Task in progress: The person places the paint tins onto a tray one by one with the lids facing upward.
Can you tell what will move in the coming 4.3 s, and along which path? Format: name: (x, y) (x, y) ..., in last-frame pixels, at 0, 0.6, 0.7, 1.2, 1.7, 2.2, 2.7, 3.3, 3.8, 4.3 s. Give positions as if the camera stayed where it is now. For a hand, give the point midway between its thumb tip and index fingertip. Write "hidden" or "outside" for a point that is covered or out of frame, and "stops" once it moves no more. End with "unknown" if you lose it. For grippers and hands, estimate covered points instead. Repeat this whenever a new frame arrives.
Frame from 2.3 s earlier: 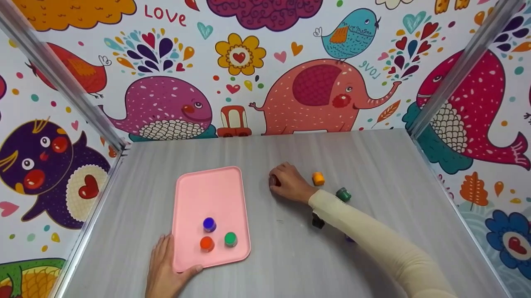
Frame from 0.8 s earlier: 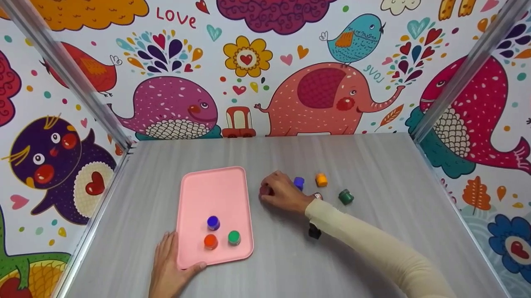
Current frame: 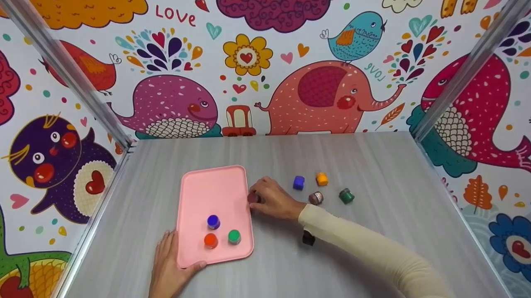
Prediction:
maroon-lidded paint tin: (253, 197) (244, 208) (243, 210) (235, 214) stops
right hand: (248, 205) (240, 215) (238, 216) (229, 221) (229, 220) (236, 216) (252, 205) (269, 194) (284, 188) (293, 183)

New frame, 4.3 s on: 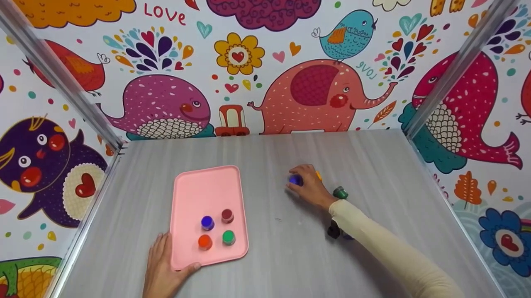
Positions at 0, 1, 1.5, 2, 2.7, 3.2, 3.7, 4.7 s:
bright blue-lidded paint tin: (295, 180) (290, 183) (291, 185) (290, 185) (282, 183) (272, 185) (266, 186) (246, 185)
right hand: (287, 183) (286, 187) (286, 191) (285, 191) (278, 189) (269, 191) (261, 192) (242, 191)

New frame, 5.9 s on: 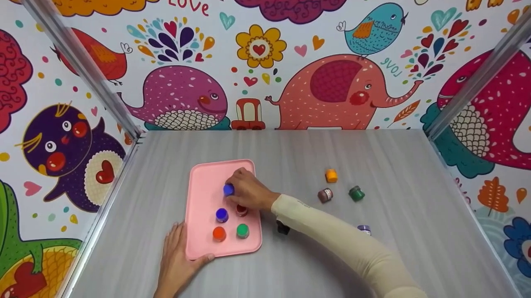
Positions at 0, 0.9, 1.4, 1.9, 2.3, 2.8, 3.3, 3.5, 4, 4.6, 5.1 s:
bright blue-lidded paint tin: (229, 190) (201, 214) (201, 227) (202, 232) stops
right hand: (225, 196) (199, 221) (198, 233) (200, 237) (199, 238) (217, 222) (243, 211) (253, 208) (278, 202) (303, 201) (317, 199)

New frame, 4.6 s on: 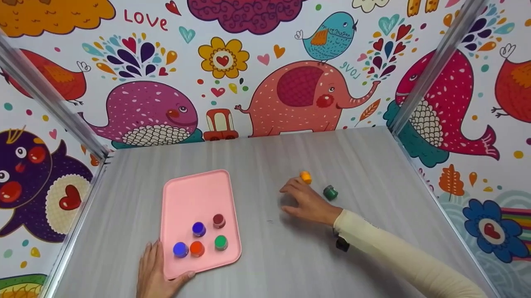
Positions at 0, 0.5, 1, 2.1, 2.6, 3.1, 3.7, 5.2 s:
brown-lidded paint tin: (300, 197) (300, 197) (301, 198) (302, 197) (299, 198) (293, 197) (283, 195) (252, 193)
right hand: (280, 205) (293, 202) (297, 204) (299, 204) (296, 206) (290, 204) (279, 203) (248, 202)

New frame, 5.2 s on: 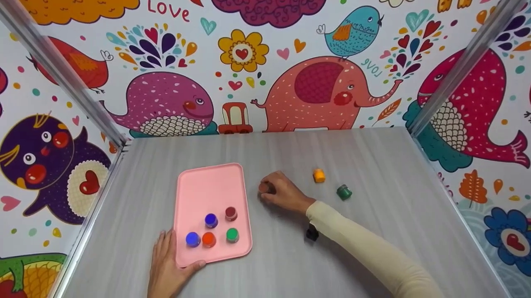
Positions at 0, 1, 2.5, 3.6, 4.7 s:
brown-lidded paint tin: (265, 188) (239, 192) (210, 203) (200, 214) (199, 218)
right hand: (261, 197) (234, 202) (205, 212) (196, 222) (227, 200)

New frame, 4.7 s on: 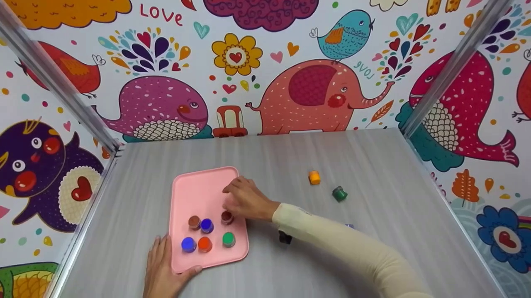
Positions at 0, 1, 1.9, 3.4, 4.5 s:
right hand: (223, 204) (271, 183) (309, 173) (309, 187) (306, 184)

